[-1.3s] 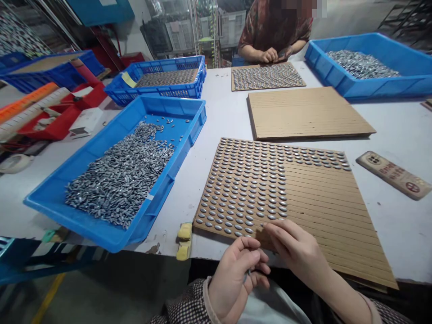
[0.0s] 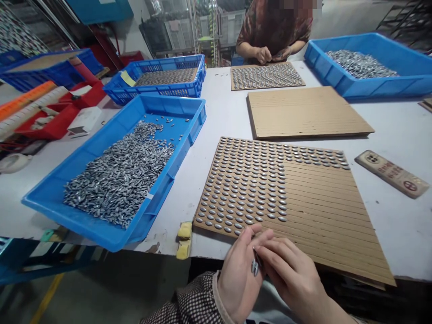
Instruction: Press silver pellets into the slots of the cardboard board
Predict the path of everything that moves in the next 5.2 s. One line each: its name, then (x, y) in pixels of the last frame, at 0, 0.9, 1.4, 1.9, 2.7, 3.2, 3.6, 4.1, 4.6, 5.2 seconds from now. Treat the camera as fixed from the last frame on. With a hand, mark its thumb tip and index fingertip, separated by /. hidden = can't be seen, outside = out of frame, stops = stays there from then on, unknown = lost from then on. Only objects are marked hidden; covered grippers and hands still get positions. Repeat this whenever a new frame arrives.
small handful of silver pellets: (254, 266) (240, 279) (254, 256) (261, 264) (263, 261) (260, 258) (259, 268) (247, 271) (230, 267) (232, 263)
left hand: (246, 228)/(261, 228) (242, 258)/(247, 257) (248, 237)/(256, 235) (257, 241)/(266, 239) (263, 242)/(270, 238) (259, 236)/(266, 234) (255, 233)/(266, 231) (243, 236)/(251, 231) (230, 237)/(235, 232) (230, 232)/(236, 228)
right hand: (268, 258)/(255, 251) (281, 231)/(268, 224) (280, 232)/(269, 225) (282, 257)/(269, 252) (291, 232)/(279, 227) (292, 233)/(280, 229) (277, 255)/(263, 244) (278, 255)/(268, 251) (268, 235)/(258, 230) (269, 235)/(258, 229)

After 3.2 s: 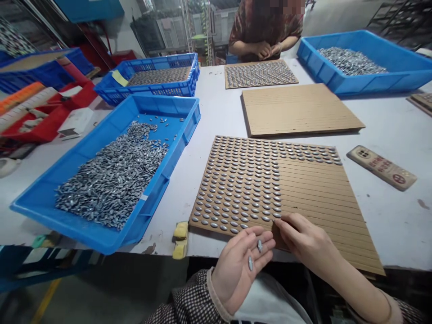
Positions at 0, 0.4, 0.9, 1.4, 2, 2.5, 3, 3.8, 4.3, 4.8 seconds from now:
small handful of silver pellets: (254, 255) (253, 265) (242, 269) (226, 265) (227, 261) hidden hidden hidden hidden hidden
left hand: (253, 233)/(260, 231) (249, 231)/(260, 229) (237, 234)/(246, 229) (225, 236)/(230, 231) (224, 231)/(231, 227) (230, 223)/(245, 220) (182, 210)/(191, 202) (128, 175)/(129, 172) (149, 159)/(142, 153) (156, 166)/(148, 161)
right hand: (286, 229)/(275, 225) (272, 251)/(258, 241) (273, 251)/(262, 248) (263, 232)/(253, 227) (264, 232)/(253, 227) (251, 271)/(240, 270) (276, 236)/(263, 227) (271, 234)/(262, 226) (270, 231)/(262, 227) (270, 228)/(260, 228)

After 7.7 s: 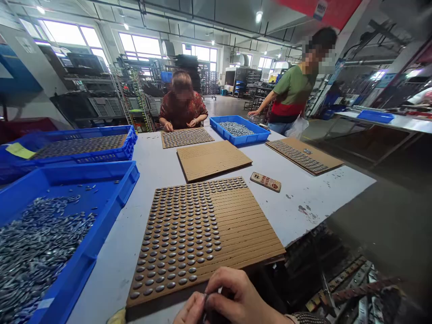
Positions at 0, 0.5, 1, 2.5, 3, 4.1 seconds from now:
silver oval pellet: hidden (223, 277) (233, 260) (220, 258) (220, 259) hidden
right hand: (210, 302)/(207, 299) (228, 280)/(223, 276) (239, 266)/(234, 266) (229, 262)/(223, 260) (223, 308)/(210, 308) (211, 277)/(204, 277)

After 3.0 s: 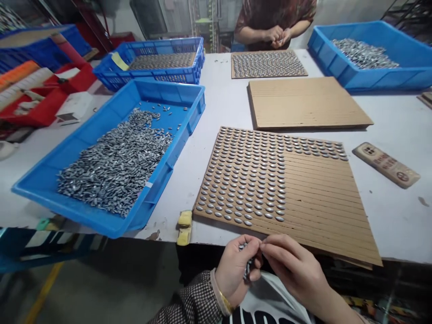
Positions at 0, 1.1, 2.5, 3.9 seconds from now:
left hand: (258, 238)/(258, 247) (254, 247)/(255, 244) (247, 241)/(255, 238) (258, 237)/(263, 240)
right hand: (273, 257)/(261, 250) (263, 226)/(254, 221) (279, 238)/(272, 231) (279, 254)/(268, 248)

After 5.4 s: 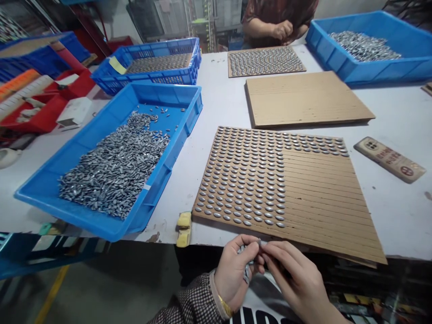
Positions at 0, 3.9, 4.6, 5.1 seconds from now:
large handful of silver pellets: (246, 265) (240, 257) (241, 263) (242, 248)
left hand: (258, 244)/(257, 246) (248, 242)/(247, 236) (251, 246)/(255, 243) (256, 247)/(254, 243)
right hand: (274, 261)/(262, 251) (289, 239)/(278, 233) (277, 239)/(265, 233) (277, 238)/(266, 230)

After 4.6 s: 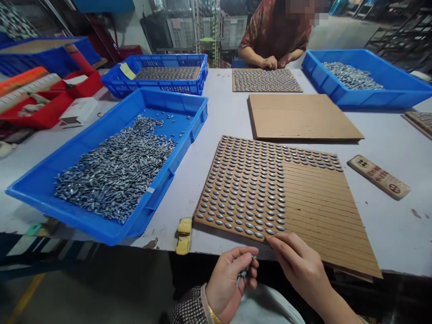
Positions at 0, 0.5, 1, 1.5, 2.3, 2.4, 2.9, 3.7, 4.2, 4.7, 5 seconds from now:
large handful of silver pellets: (243, 273) (243, 257) (248, 263) (259, 277) (272, 274) (277, 274) (297, 260) (296, 275) (269, 186) (281, 179) (282, 179)
left hand: (254, 255)/(256, 253) (258, 256)/(255, 252) (266, 258)/(266, 258) (265, 263)/(265, 257) (279, 254)/(291, 244) (285, 253)/(296, 245) (310, 235)/(321, 242) (325, 265)/(304, 259) (274, 175)/(278, 173) (288, 170)/(287, 172) (287, 170)/(288, 168)
right hand: (278, 248)/(267, 242) (279, 248)/(268, 239) (277, 270)/(264, 259) (291, 252)/(278, 244) (292, 268)/(278, 259) (296, 269)/(281, 261) (311, 269)/(303, 258) (333, 283)/(320, 278) (303, 169)/(297, 170) (290, 164)/(282, 166) (297, 163)/(290, 160)

